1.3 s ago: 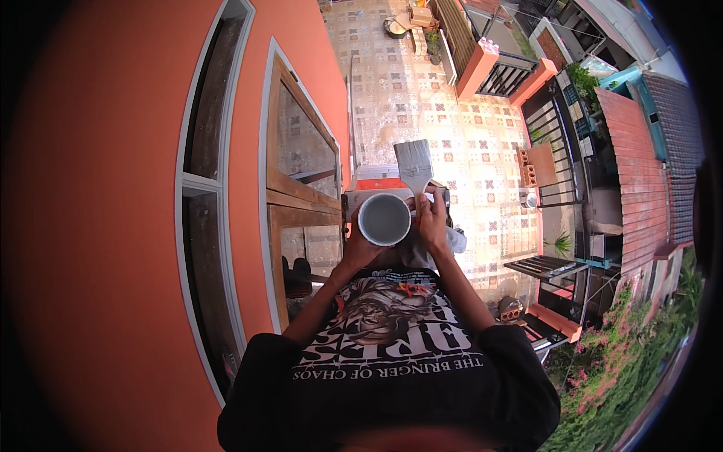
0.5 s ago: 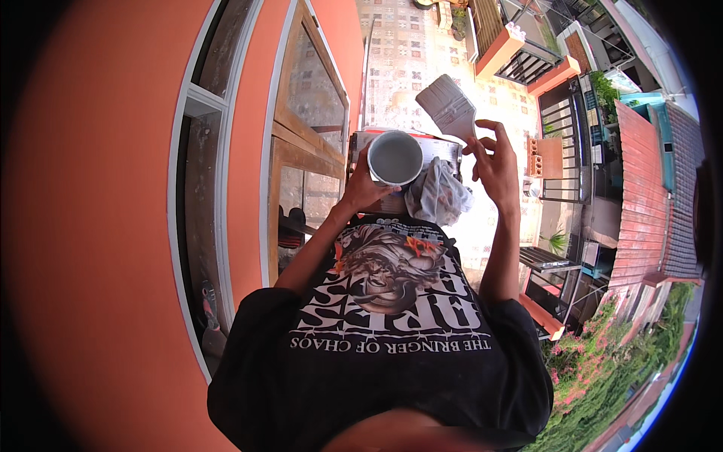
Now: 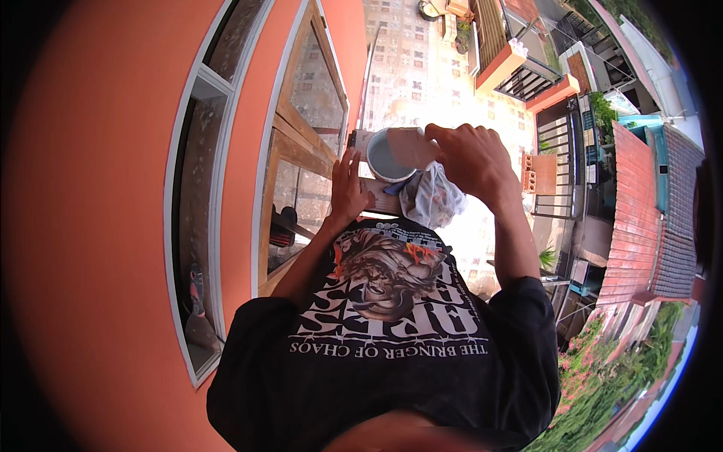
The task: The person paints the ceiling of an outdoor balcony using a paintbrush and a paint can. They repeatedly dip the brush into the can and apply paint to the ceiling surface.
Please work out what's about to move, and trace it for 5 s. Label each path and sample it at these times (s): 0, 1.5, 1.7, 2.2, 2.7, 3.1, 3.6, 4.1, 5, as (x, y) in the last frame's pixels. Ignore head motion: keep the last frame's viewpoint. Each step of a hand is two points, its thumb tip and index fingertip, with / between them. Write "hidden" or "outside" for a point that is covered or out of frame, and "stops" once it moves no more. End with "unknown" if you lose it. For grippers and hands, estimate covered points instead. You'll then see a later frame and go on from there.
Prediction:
wide paintbrush: (423, 149) (396, 150) (395, 150) (395, 148) (399, 155) (391, 148) (423, 149) (427, 158) (440, 147)
left hand: (362, 181)/(357, 153) (363, 176)/(364, 151) (364, 177)/(364, 150) (366, 178)/(366, 151) (365, 178)/(363, 148) (366, 178)/(364, 147) (364, 177)/(358, 145) (377, 179)/(353, 144) (405, 182)/(376, 133)
right hand: (444, 155)/(437, 144) (406, 144)/(405, 143) (406, 146)/(405, 143) (409, 153)/(409, 139) (423, 154)/(417, 154) (417, 155)/(406, 148) (459, 172)/(449, 155) (458, 177)/(451, 165) (470, 159)/(463, 156)

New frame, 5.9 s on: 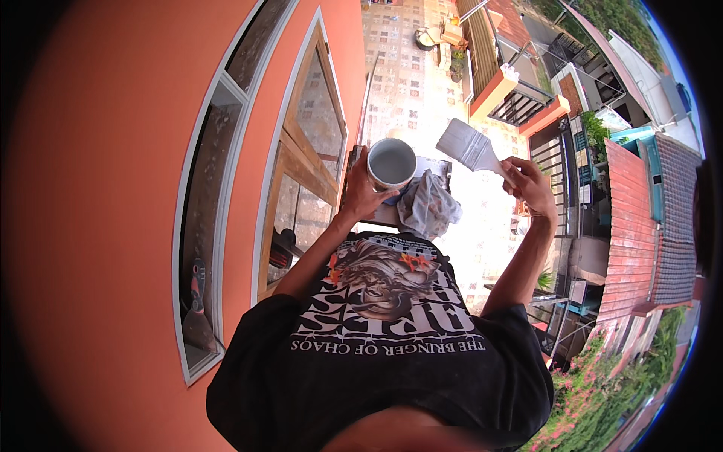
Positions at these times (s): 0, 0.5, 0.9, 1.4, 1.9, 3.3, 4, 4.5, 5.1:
wide paintbrush: (477, 151) (486, 93) (455, 18) hidden hidden hidden hidden hidden hidden
left hand: (398, 193)/(369, 149) (374, 193)/(363, 154) (357, 180)/(342, 158) (357, 175)/(346, 165) (357, 176)/(348, 167) (359, 177)/(350, 170) (358, 179)/(349, 172) (361, 177)/(349, 168) (365, 178)/(348, 166)
right hand: (507, 161)/(501, 171) (489, 124)/(482, 121) (475, 49)/(463, 47) unknown

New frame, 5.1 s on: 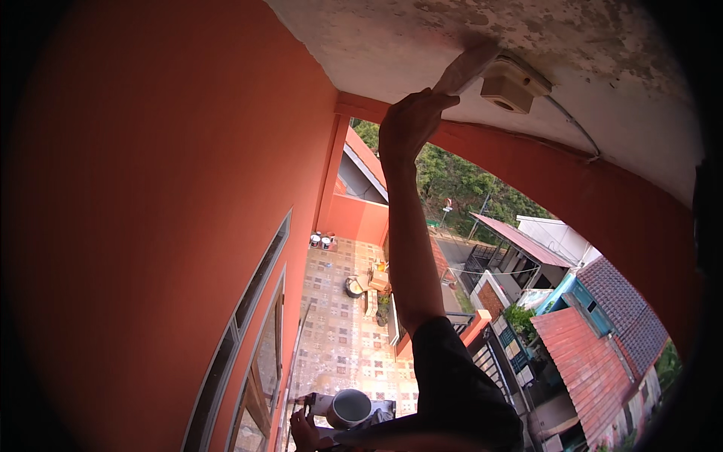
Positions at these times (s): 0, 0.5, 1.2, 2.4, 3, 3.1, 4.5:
wide paintbrush: (458, 77) (443, 96) (453, 79) (435, 91) (403, 102) (406, 101) (406, 85)
right hand: (419, 91)/(434, 90) (401, 122)/(427, 117) (420, 93)/(441, 93) (409, 115)/(432, 107) (405, 121)/(385, 133) (409, 117)/(388, 130) (392, 113)/(386, 116)

